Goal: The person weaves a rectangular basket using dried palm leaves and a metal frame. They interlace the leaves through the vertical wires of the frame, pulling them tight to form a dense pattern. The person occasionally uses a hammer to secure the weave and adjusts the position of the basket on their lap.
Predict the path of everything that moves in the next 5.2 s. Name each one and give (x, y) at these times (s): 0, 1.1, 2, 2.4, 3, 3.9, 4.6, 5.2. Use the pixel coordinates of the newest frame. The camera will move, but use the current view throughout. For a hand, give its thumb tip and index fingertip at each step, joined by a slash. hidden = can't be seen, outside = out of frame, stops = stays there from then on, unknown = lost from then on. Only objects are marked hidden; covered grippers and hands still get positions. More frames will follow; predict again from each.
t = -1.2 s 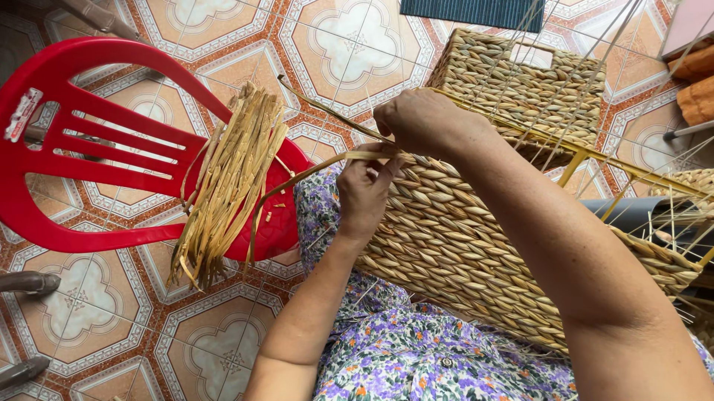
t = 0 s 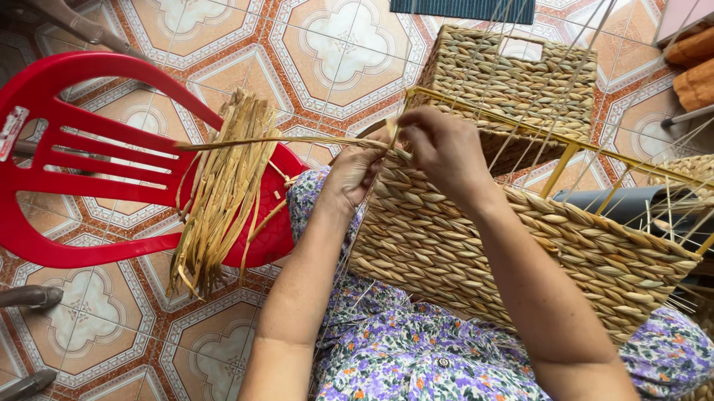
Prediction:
partly woven basket on yellow metal frame: (519, 234) (524, 249) (525, 238) stops
long dried palm leaf strand: (270, 216) (387, 124) (449, 343) (455, 331) (476, 320) (609, 199) (629, 320) (635, 313)
dark-tipped dried palm leaf strand: (292, 139) (419, 118) (511, 71) (435, 159) (453, 200) (453, 200) (453, 200) (498, 148)
left hand: (386, 144)/(390, 139) (395, 161)/(401, 145) (411, 149)/(412, 148) (416, 150)/(423, 144) (419, 142)/(421, 144) (430, 155)/(431, 153) (427, 127)/(421, 120) (451, 155)/(447, 154)
right hand: (406, 133)/(400, 122) (461, 213)/(452, 200) (433, 132)/(426, 126) (447, 157)/(454, 141) (435, 201)/(445, 205) (504, 169)/(486, 159) (487, 196)/(493, 192) (475, 176)/(476, 168)

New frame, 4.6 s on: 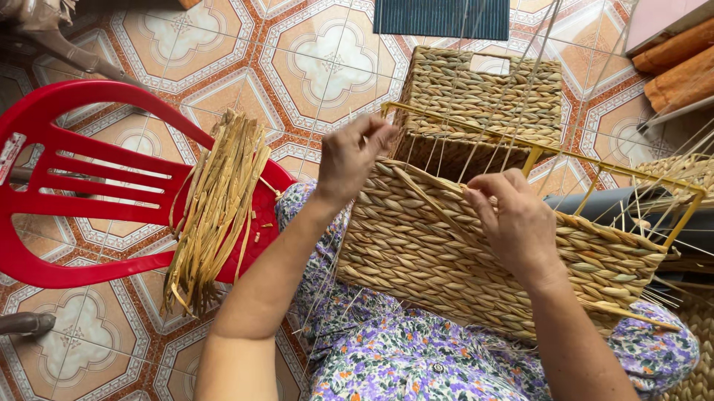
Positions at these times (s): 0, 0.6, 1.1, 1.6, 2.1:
long dried palm leaf strand: (591, 305) (587, 294) (587, 294) (587, 294) (602, 294)
dark-tipped dried palm leaf strand: (431, 203) (469, 152) (517, 156) (462, 180) (467, 190)
left hand: (402, 134)/(397, 129) (427, 161)/(424, 160) (419, 161)/(422, 157) (429, 173)/(436, 172) (336, 116)/(343, 104)
right hand: (461, 197)/(468, 194) (449, 178)/(449, 171) (455, 147)/(466, 144) (464, 189)/(472, 171) (492, 198)/(504, 196)

